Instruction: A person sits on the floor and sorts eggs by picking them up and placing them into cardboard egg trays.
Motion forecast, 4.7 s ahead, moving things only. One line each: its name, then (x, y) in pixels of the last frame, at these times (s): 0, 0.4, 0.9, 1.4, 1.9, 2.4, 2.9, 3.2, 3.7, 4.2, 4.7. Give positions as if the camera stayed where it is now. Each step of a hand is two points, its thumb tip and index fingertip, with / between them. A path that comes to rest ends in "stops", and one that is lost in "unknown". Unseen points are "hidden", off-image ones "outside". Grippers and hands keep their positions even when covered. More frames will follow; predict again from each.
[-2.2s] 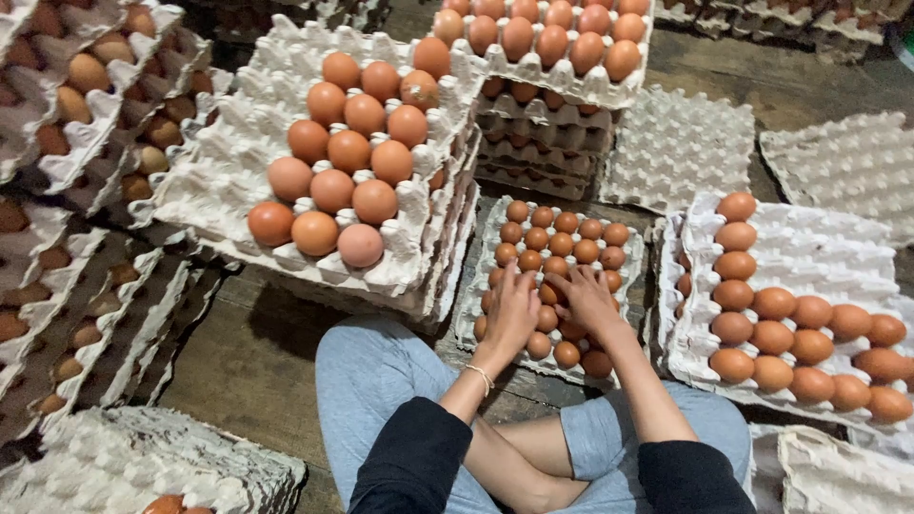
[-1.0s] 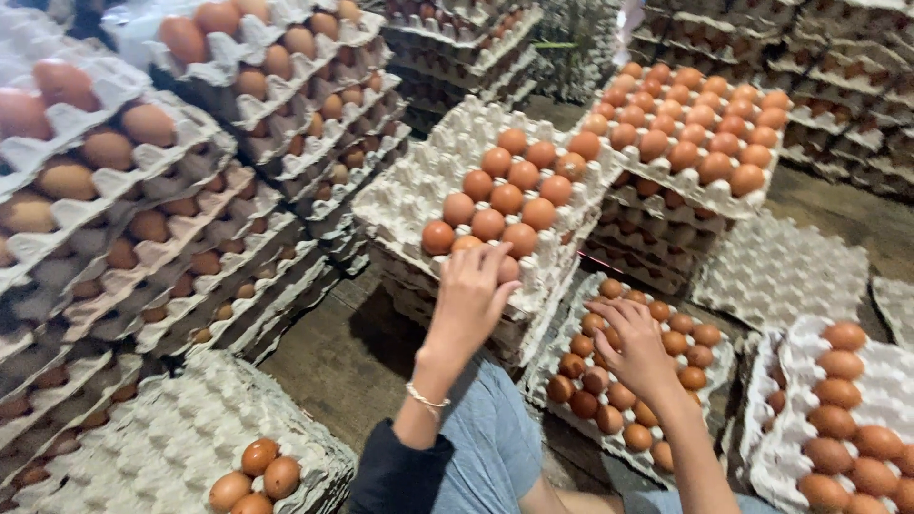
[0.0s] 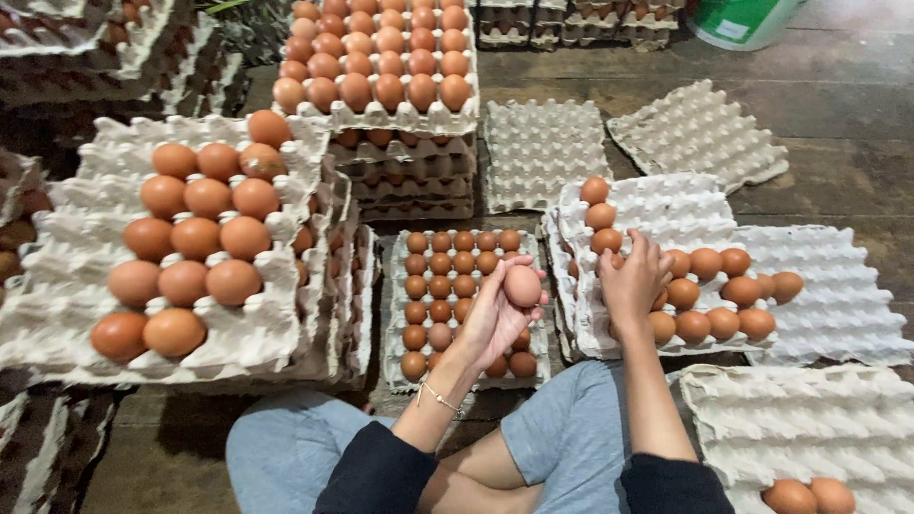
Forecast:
pale pinkish egg: (523, 286) (548, 285) (500, 284) (489, 287) (497, 288) (492, 285) (487, 282) stops
orange-brown egg: (607, 241) (610, 238) (552, 287) (524, 288) (531, 289) (618, 232) (612, 235) (609, 236) (602, 240) stops
orange-brown egg: (594, 190) (594, 190) (594, 190) (594, 190) (594, 190) (594, 190) (594, 190) (599, 191) (538, 259) (524, 270) (587, 206)
left hand: (500, 263)/(529, 258) (532, 269)/(551, 254) (483, 263)/(509, 262) (479, 267)/(496, 249) (485, 268)/(501, 249) (491, 274)/(499, 261) (486, 270)/(494, 256) (485, 268)/(500, 259) (476, 263)/(494, 249) (440, 251)/(498, 242) (487, 277)/(491, 253)
right hand: (606, 254)/(628, 231) (590, 246)/(615, 227) (576, 277)/(546, 254) (539, 284)/(517, 260) (545, 294)/(521, 259) (600, 235)/(625, 221) (586, 202)/(608, 179) (587, 201)/(605, 193) (547, 263)/(530, 237) (530, 277)/(512, 252) (574, 212)/(592, 190)

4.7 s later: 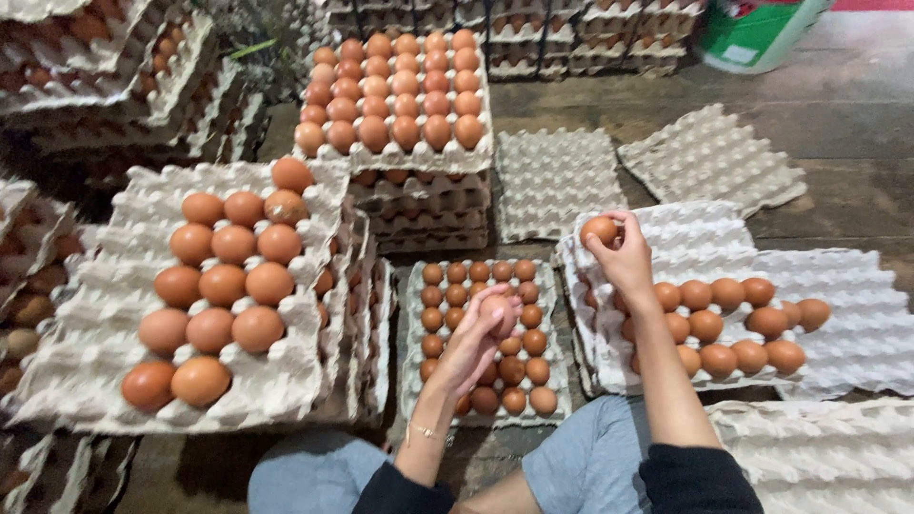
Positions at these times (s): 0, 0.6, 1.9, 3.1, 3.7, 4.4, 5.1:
pale pinkish egg: (497, 316) (492, 318) (228, 379) stops
orange-brown egg: (598, 233) (613, 222) (596, 214) stops
orange-brown egg: hidden hidden (472, 330) (497, 313) (544, 334) (668, 253) (640, 262)
left hand: (500, 311)/(502, 285) (494, 311)/(502, 294) (252, 350)/(180, 351) (447, 342)/(448, 333) (455, 353)/(448, 329) stops
right hand: (585, 237)/(602, 214) (603, 231)/(628, 217) (524, 326)/(514, 314) (502, 329)/(494, 290) (528, 354)/(531, 319) (645, 258)/(678, 238) (680, 270)/(674, 249)

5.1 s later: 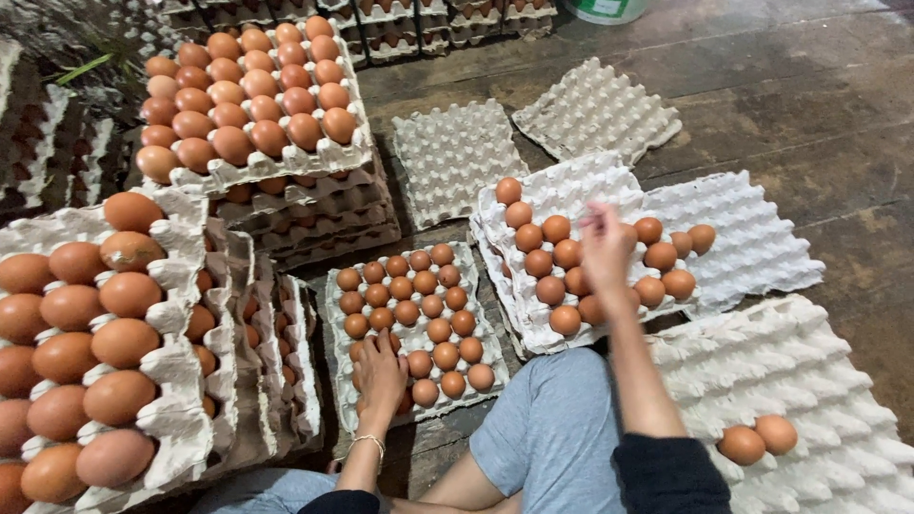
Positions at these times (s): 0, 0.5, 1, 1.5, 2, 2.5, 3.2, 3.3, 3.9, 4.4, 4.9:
dark reddish-brown egg: (387, 338) (387, 338) (387, 338) (385, 340) (399, 315) (445, 330) (443, 329) (443, 329) (451, 349) (454, 332) (457, 315)
small brown egg: hidden hidden hidden hidden hidden (362, 328) (401, 338) (401, 337) (408, 343) (385, 338) (365, 333)
left hand: (402, 359)/(385, 331) (399, 355)/(376, 337) (400, 344)/(388, 332) (348, 341)/(353, 329) (376, 353)/(357, 335) (360, 324)/(362, 318) (373, 313)/(408, 312) (374, 314)/(408, 307) (394, 318)/(418, 313) (435, 327)/(429, 313) (385, 321)/(370, 322)
right hand: (589, 227)/(580, 208) (466, 322)/(453, 309) (450, 319)/(437, 305) (380, 352)/(389, 327) (412, 307)/(387, 290) (433, 345)/(429, 320) (451, 319)/(427, 307) (447, 323)/(427, 311) (431, 328)/(424, 323) (417, 361)/(408, 330) (471, 297)/(445, 291)

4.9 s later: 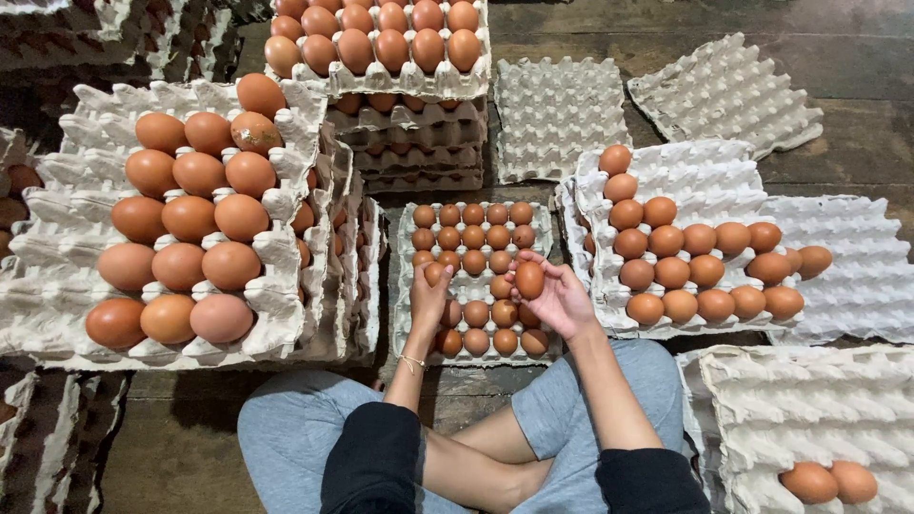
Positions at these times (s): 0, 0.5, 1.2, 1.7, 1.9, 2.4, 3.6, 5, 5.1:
dark reddish-brown egg: (530, 278) (527, 286) (551, 295) (580, 344) (594, 349) (553, 312) (396, 277) (457, 302) (458, 303)
small brown egg: (434, 273) (430, 286) (435, 280) (435, 280) (435, 280) (435, 280) hidden (481, 275) (483, 277)
light brown egg: (810, 483) (810, 483) (810, 483) (810, 483) (782, 468) (821, 481) hidden (506, 282) (510, 283)
left hand: (453, 268)/(438, 265) (444, 289)/(427, 274) (537, 284)/(542, 271) (588, 324)/(591, 323) (592, 324)/(607, 327) (564, 313)/(566, 299) (391, 252)/(402, 257) (467, 270)/(479, 268) (468, 272)/(481, 268)
right hand: (549, 264)/(523, 252) (541, 280)/(520, 261) (538, 310)/(547, 273) (778, 462)/(815, 445) (743, 466)/(791, 453) (788, 468)/(837, 470) (434, 294)/(430, 273) (515, 285)/(509, 240) (519, 286)/(511, 244)

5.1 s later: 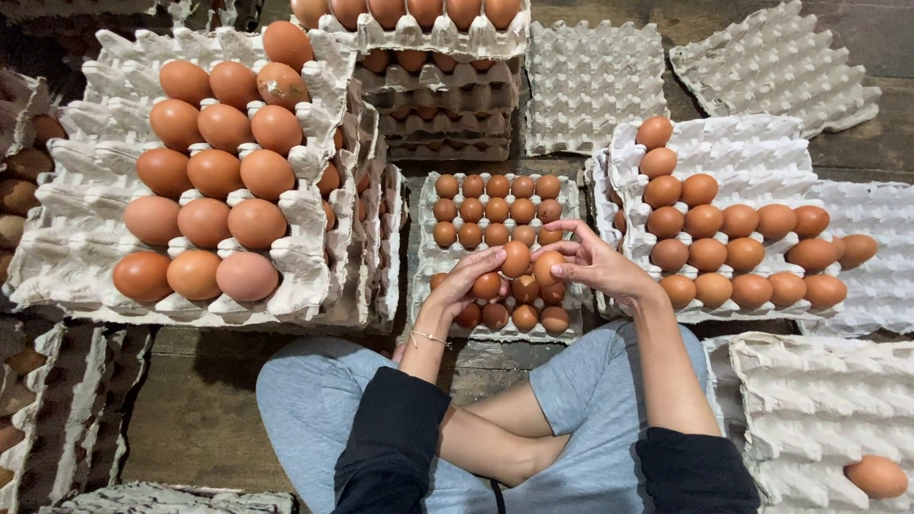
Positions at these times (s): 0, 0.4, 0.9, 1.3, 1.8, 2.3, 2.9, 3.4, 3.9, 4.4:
pale pinkish egg: (246, 276) (246, 276) (246, 276) (246, 276) (246, 276) (246, 276) (286, 273) (473, 154) (501, 206) (505, 218)
dark reddish-brown egg: (487, 284) (492, 285) (500, 290) (508, 296) (514, 298) (447, 259) (446, 248) (439, 252) (444, 260) (454, 264)
small brown egg: (514, 258) (523, 263) (530, 265) (538, 276) (544, 275) (455, 227) (434, 213) (431, 209) (449, 216) (469, 226)
light brown egg: (548, 267) (555, 263) (601, 281) (901, 450) (875, 492) (822, 490) hidden hidden hidden hidden
left hand: (500, 252)/(512, 249) (507, 255)/(518, 254) (516, 257)/(526, 258) (525, 267)/(537, 272) (527, 262)/(546, 270) (440, 222)/(450, 229) (395, 205)/(419, 203) (403, 205)/(444, 198) (427, 213)/(463, 208) (450, 215)/(471, 224)
right hand: (554, 271)/(548, 226) (563, 266)/(555, 244) (598, 287)/(597, 261) (838, 434)/(883, 428) (802, 462)/(842, 460) (504, 278)/(490, 266) (294, 298)/(281, 249) (479, 162)/(473, 125) (515, 199)/(494, 172) (515, 209)/(494, 183)

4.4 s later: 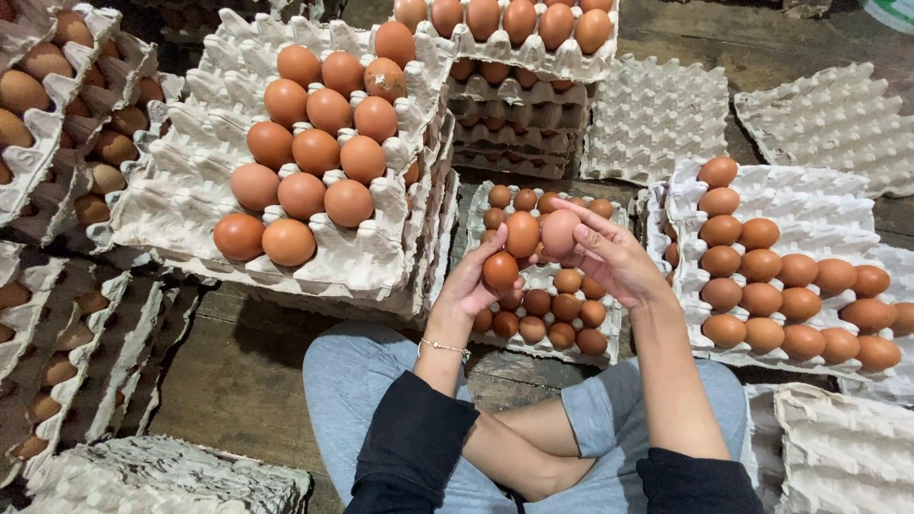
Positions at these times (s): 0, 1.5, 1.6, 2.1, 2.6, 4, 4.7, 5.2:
pale pinkish egg: (561, 231) (405, 215) (356, 230) (302, 263) stops
dark reddish-brown egg: (500, 270) (442, 288) (438, 290) (447, 292) (466, 287) (506, 246) (390, 196) (429, 176)
small brown egg: (521, 234) (450, 247) (443, 257) (445, 249) (458, 240) (463, 243) (460, 269) (459, 279)
tan-brown egg: (348, 203) (348, 203) (348, 203) (348, 203) (348, 203) (348, 203) (341, 205) (373, 182)
left hand: (505, 221)/(521, 233) (419, 235)/(452, 242) (412, 244)/(440, 248) (421, 240)/(451, 244) (425, 230)/(471, 221) (420, 231)/(461, 210) (448, 242)/(457, 243) (457, 250)/(457, 241)
right hand: (574, 224)/(553, 197) (412, 239)/(407, 176) (367, 256)/(359, 191) (410, 242)/(386, 194) (451, 314)/(467, 262) (528, 242)/(500, 206) (365, 224)/(343, 178) (393, 194)/(378, 149)

